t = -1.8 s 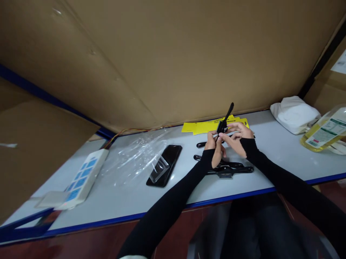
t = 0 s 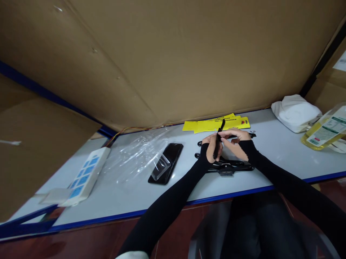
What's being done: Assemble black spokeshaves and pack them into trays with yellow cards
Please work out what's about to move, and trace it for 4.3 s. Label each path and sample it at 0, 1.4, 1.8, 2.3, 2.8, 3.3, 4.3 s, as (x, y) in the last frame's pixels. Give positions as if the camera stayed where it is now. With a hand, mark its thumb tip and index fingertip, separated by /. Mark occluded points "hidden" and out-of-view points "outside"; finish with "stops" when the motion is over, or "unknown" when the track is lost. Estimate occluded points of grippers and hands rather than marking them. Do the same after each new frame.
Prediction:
left hand: (217, 128)/(221, 141) (214, 127)/(226, 140) (213, 127)/(225, 140) (212, 126)/(225, 140) (211, 127)/(225, 141) (215, 128)/(230, 142) (213, 126)/(227, 142)
right hand: (221, 138)/(218, 137) (225, 145)/(224, 144) (222, 148)/(222, 142) (219, 152)/(224, 147) (219, 151)/(220, 143) (222, 142)/(220, 137) (224, 143)/(218, 142)

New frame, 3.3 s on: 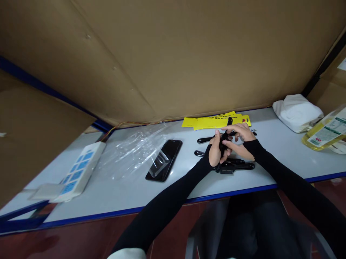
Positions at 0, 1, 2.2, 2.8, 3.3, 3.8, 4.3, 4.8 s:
left hand: (217, 125)/(232, 140) (215, 123)/(229, 140) (215, 124)/(230, 139) (216, 124)/(229, 140) (217, 125)/(230, 139) (215, 125)/(229, 139) (217, 124)/(230, 139) (223, 136)/(227, 143)

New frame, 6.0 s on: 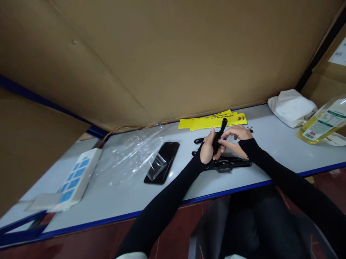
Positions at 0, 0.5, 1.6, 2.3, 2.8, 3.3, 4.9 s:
black spokeshave: (217, 140) (218, 140) (217, 140) (227, 134) (219, 131) (205, 131) (220, 133)
small metal spokeshave blade with cap: hidden hidden hidden hidden (232, 130) (243, 135) (243, 136)
right hand: (220, 141)/(221, 140) (219, 144)/(223, 142) (223, 143)/(217, 136) (219, 132)/(223, 137) (231, 122)/(235, 125) (244, 130)/(246, 131) unknown

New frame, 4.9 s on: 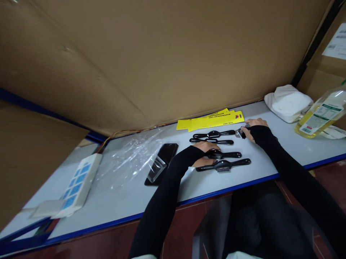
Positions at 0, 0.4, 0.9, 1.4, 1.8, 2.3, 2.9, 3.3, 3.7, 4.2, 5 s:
black spokeshave: (215, 154) (217, 136) (219, 139) (220, 139) (219, 141) (219, 138) (215, 136) stops
left hand: (215, 158)/(221, 153) (215, 133)/(221, 136) (221, 133)/(220, 137) (218, 135)/(219, 137) (220, 135)/(219, 138) (217, 134)/(218, 136) (215, 131)/(218, 133) (216, 132)/(218, 132) (216, 133)/(218, 133) (216, 131)/(218, 133) (218, 133)/(217, 136)

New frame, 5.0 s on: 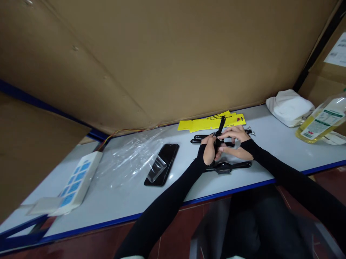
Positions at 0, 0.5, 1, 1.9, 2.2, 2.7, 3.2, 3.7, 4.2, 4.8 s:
black spokeshave: (217, 140) (218, 139) (220, 139) (216, 138) (218, 138) (220, 140) (219, 140) (219, 141) (220, 134) (229, 137)
left hand: (219, 135)/(219, 138) (220, 134)/(219, 138) (219, 134)/(220, 138) (217, 133)/(219, 134) (218, 134)/(220, 137) (222, 135)/(222, 141) (220, 133)/(222, 137) (220, 133)/(219, 140) (226, 137)/(227, 135) (226, 139)/(226, 129)
right hand: (219, 153)/(220, 141) (220, 152)/(220, 142) (220, 153)/(226, 147) (220, 151)/(220, 137) (222, 147)/(218, 139) (224, 145)/(221, 141) (224, 141)/(222, 142) (222, 143)/(220, 142) (225, 128)/(222, 132) (229, 124)/(227, 139)

